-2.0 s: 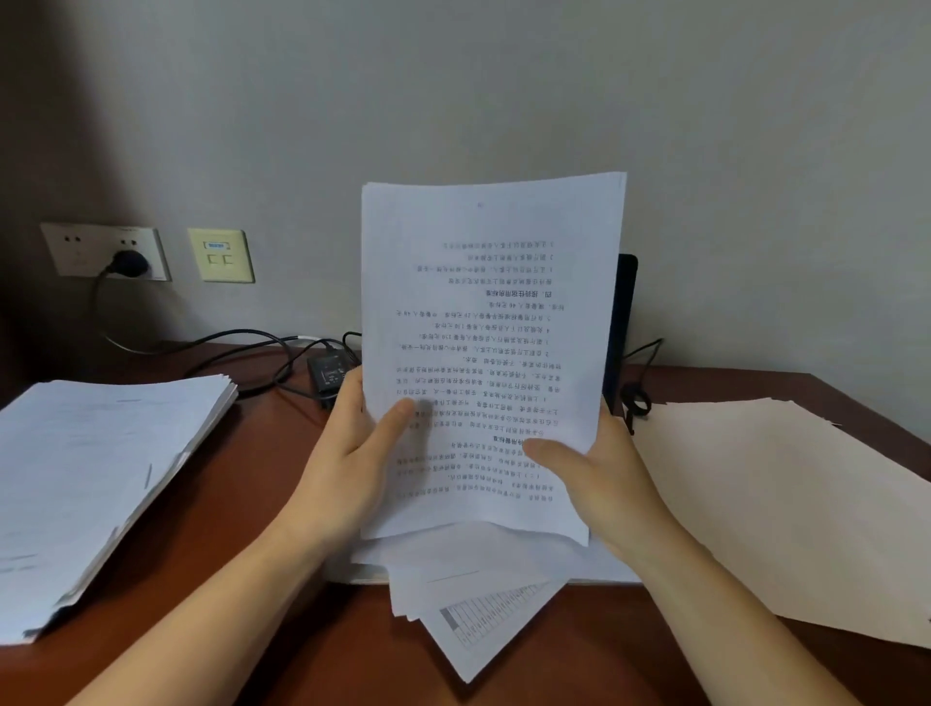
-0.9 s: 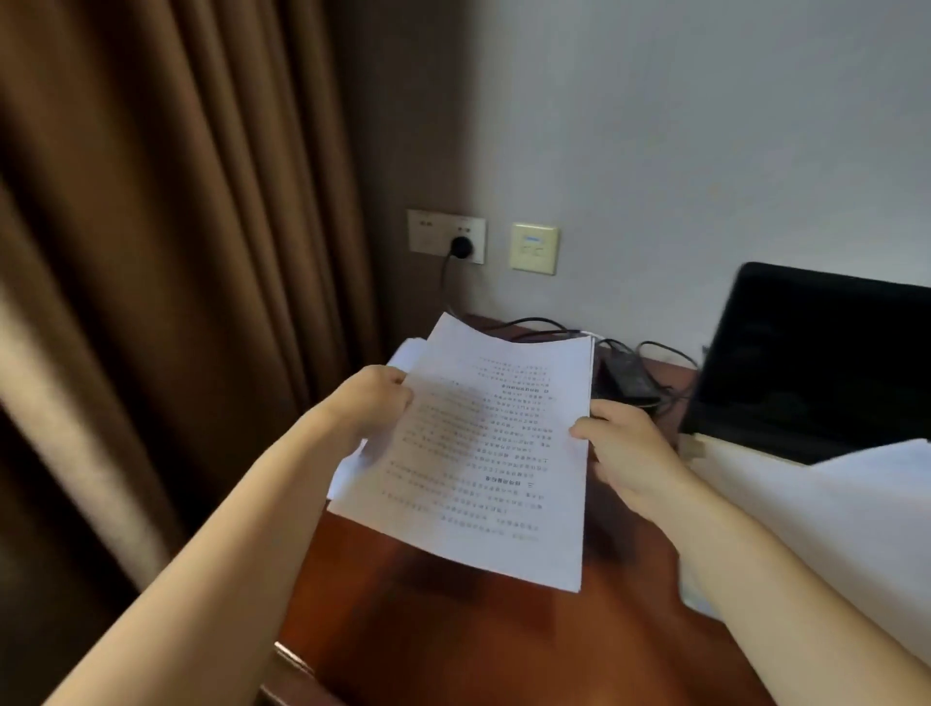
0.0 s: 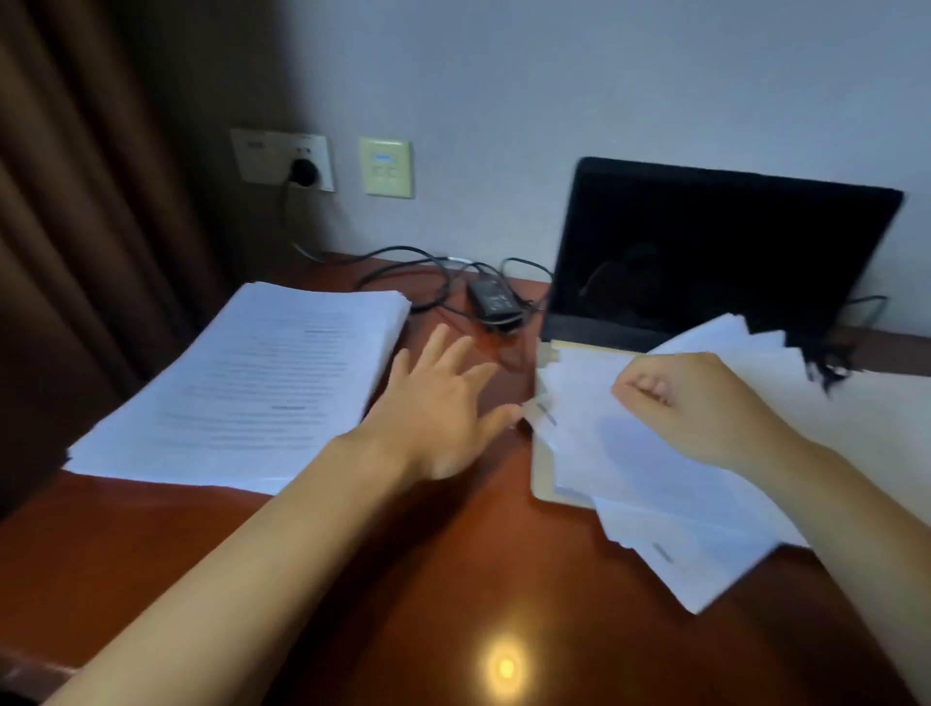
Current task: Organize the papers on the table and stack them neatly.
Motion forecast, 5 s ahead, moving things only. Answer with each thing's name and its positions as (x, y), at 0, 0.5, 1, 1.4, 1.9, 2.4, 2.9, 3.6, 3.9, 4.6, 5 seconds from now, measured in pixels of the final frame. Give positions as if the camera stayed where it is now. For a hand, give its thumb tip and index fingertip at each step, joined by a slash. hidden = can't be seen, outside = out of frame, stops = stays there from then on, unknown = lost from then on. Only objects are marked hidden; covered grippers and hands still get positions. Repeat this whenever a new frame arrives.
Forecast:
white sheets with blank top page: (662, 459) (711, 421) (701, 422) (700, 406) (703, 420) (699, 431) (694, 428) (691, 424) (697, 396) (689, 429) (686, 428)
left hand: (517, 404)/(498, 358) (642, 496)/(638, 452) (624, 452)/(615, 457) (617, 424)/(617, 401) (658, 555)/(651, 496) (630, 466)/(611, 466) (600, 469)/(603, 454) (607, 437)/(606, 434) (639, 485)/(623, 451) (633, 467)/(602, 481) (611, 478)/(615, 478)
right hand: (622, 388)/(632, 411) (686, 521)/(648, 443) (691, 476)/(666, 459) (715, 436)/(708, 441) (740, 440)/(688, 426) (697, 508)/(676, 465) (708, 467)/(701, 489) (698, 471)/(683, 470) (737, 423)/(736, 425) (703, 471)/(703, 474) (694, 487)/(695, 485)

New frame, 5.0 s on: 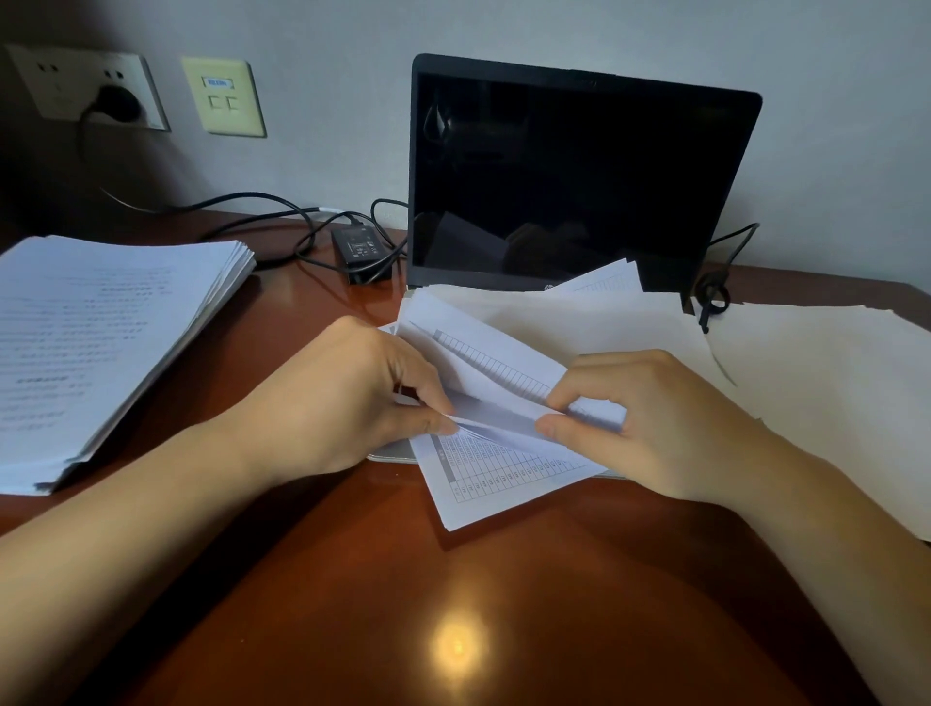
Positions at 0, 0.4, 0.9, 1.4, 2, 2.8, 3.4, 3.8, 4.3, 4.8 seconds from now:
white sheets with blank top page: (531, 357) (535, 354) (543, 351) (531, 352) (522, 359) (634, 118) (682, 128) (625, 145) (610, 180) (291, 267)
left hand: (450, 424)/(454, 423) (462, 425)/(444, 421) (473, 452)/(468, 422) (461, 417)/(450, 429) (454, 383)/(443, 379) (485, 247)/(466, 176) (490, 280)/(502, 218) (495, 261)/(468, 190) (445, 234)/(463, 205) (177, 225)/(208, 249)
right hand: (541, 423)/(547, 422) (542, 421)/(535, 416) (556, 402)/(588, 408) (561, 398)/(547, 363) (540, 422)/(520, 353) (710, 246)/(682, 216) (702, 251)/(736, 192) (651, 298)/(675, 223) (669, 281)/(681, 213) (440, 275)/(398, 253)

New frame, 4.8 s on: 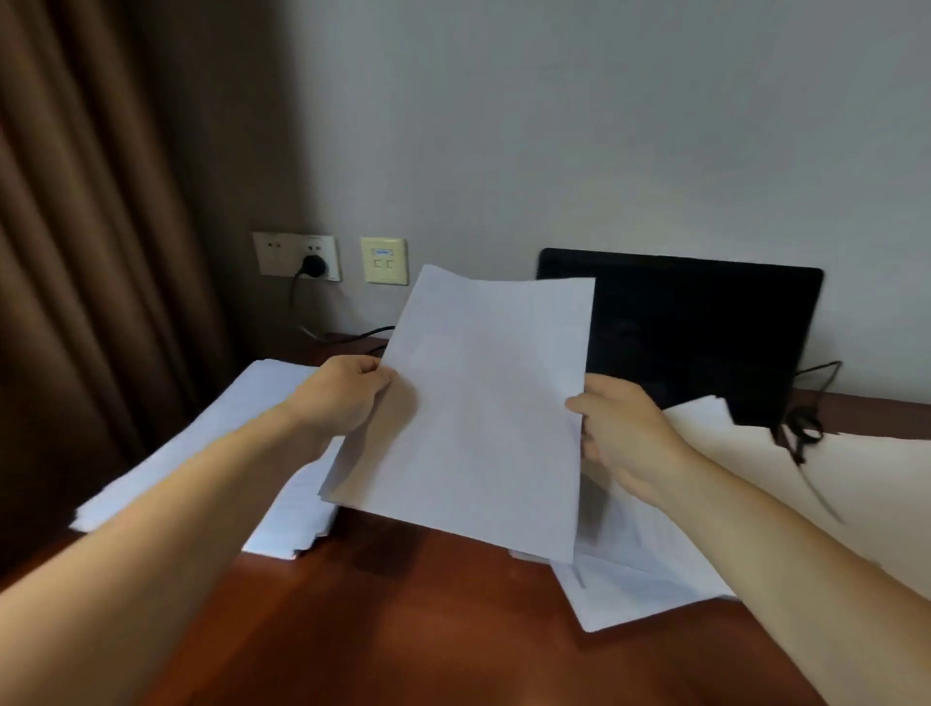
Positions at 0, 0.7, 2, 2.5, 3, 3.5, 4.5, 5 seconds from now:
white sheets with blank top page: (477, 408) (299, 453) (273, 436) stops
printed sheets with text and tables: (640, 539) (640, 539) (643, 494) (648, 492) (640, 485) (655, 489) (641, 486) (641, 457)
left hand: (389, 370)/(404, 385) (207, 410)/(197, 395) (597, 513)/(591, 516) (597, 529)/(601, 510) (583, 484)/(579, 486) (640, 592)/(625, 580) (596, 519)/(584, 519) (598, 544)/(595, 509)
right hand: (570, 411)/(540, 394) (353, 414)/(378, 414) (660, 535)/(648, 545) (687, 490)/(687, 490) (651, 539)/(642, 520) (679, 514)/(686, 516) (659, 525)/(699, 556) (700, 479)/(731, 511)

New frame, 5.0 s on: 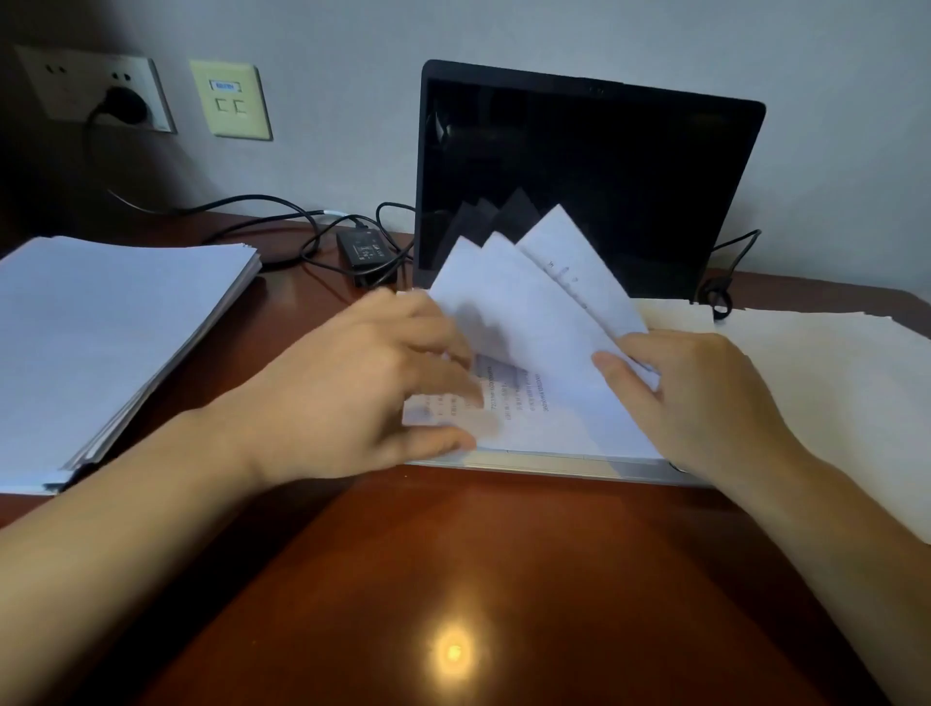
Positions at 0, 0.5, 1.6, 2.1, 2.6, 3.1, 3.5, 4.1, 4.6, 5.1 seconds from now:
printed sheets with text and tables: (538, 335) (530, 359) (535, 329) (534, 328) (623, 213) (603, 148) (607, 201) (602, 20) (488, 116) (186, 233)
left hand: (472, 436)/(475, 396) (447, 401)/(445, 397) (457, 443)/(458, 407) (451, 431)/(466, 418) (396, 331)/(396, 336) (511, 172)/(525, 173) (503, 161)/(501, 50) (448, 156)/(442, 116) (383, 196)/(384, 171) (128, 189)/(153, 206)
right hand: (601, 354)/(631, 387) (570, 386)/(611, 421) (607, 356)/(630, 382) (606, 359)/(627, 389) (697, 290)/(697, 329) (633, 219)/(617, 274) (581, 225)/(572, 261) (653, 167)/(711, 65) (567, 207)/(569, 153) (384, 248)/(348, 230)

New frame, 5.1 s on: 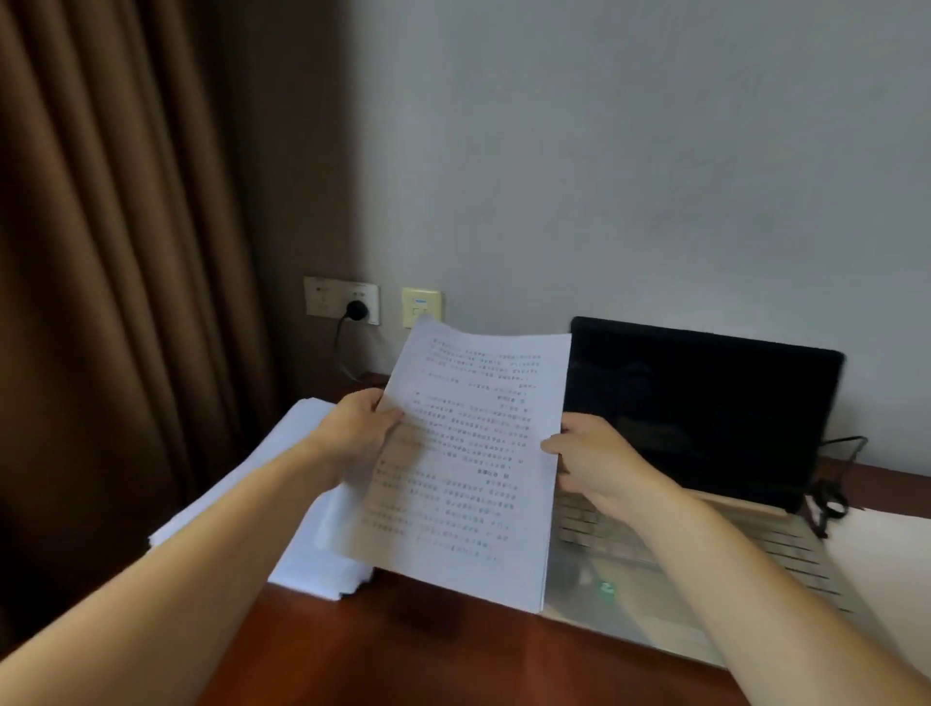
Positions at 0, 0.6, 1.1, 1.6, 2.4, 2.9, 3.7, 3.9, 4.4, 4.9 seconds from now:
printed sheets with text and tables: (463, 459) (308, 492) (314, 489) (349, 495) stops
large blank sheets with torn edges: (887, 568) (887, 568) (887, 568) (887, 568) outside outside outside outside outside (700, 585)
left hand: (399, 404)/(408, 412) (239, 446)/(262, 449) (248, 443)/(256, 418) (506, 453)/(516, 463) outside outside outside outside outside (624, 477)/(651, 431)
right hand: (545, 448)/(520, 433) (395, 471)/(391, 467) (406, 467)/(414, 481) (597, 469)/(590, 480) outside outside outside outside outside (733, 594)/(704, 565)

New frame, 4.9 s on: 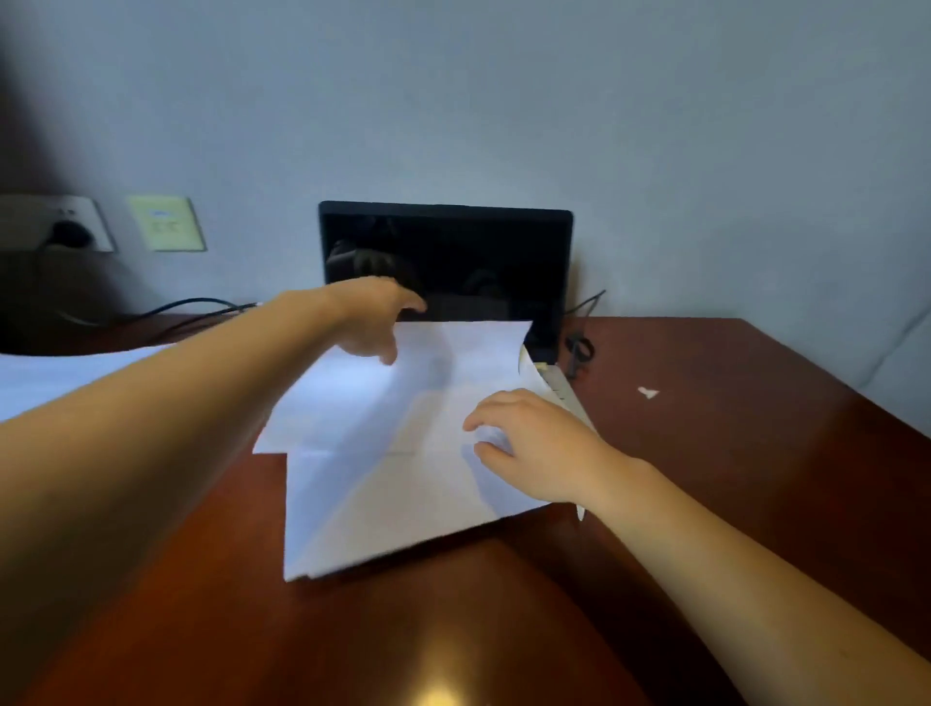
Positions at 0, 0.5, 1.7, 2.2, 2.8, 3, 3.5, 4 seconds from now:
large blank sheets with torn edges: (422, 437) (378, 433) (412, 414) (406, 417) (416, 421) (427, 431) (428, 432) (420, 431)
left hand: (389, 361)/(418, 313) (389, 474)/(388, 413) (351, 473)/(363, 453) (343, 429)/(353, 380) (355, 437)/(355, 377) (349, 481)/(358, 454) (344, 460)/(355, 461) (354, 449)/(357, 425)
right hand: (476, 439)/(460, 422) (400, 465)/(397, 398) (426, 452)/(441, 405) (435, 437)/(431, 437) (459, 436)/(403, 431) (440, 424)/(412, 405) (380, 482)/(380, 458) (413, 441)/(425, 452)

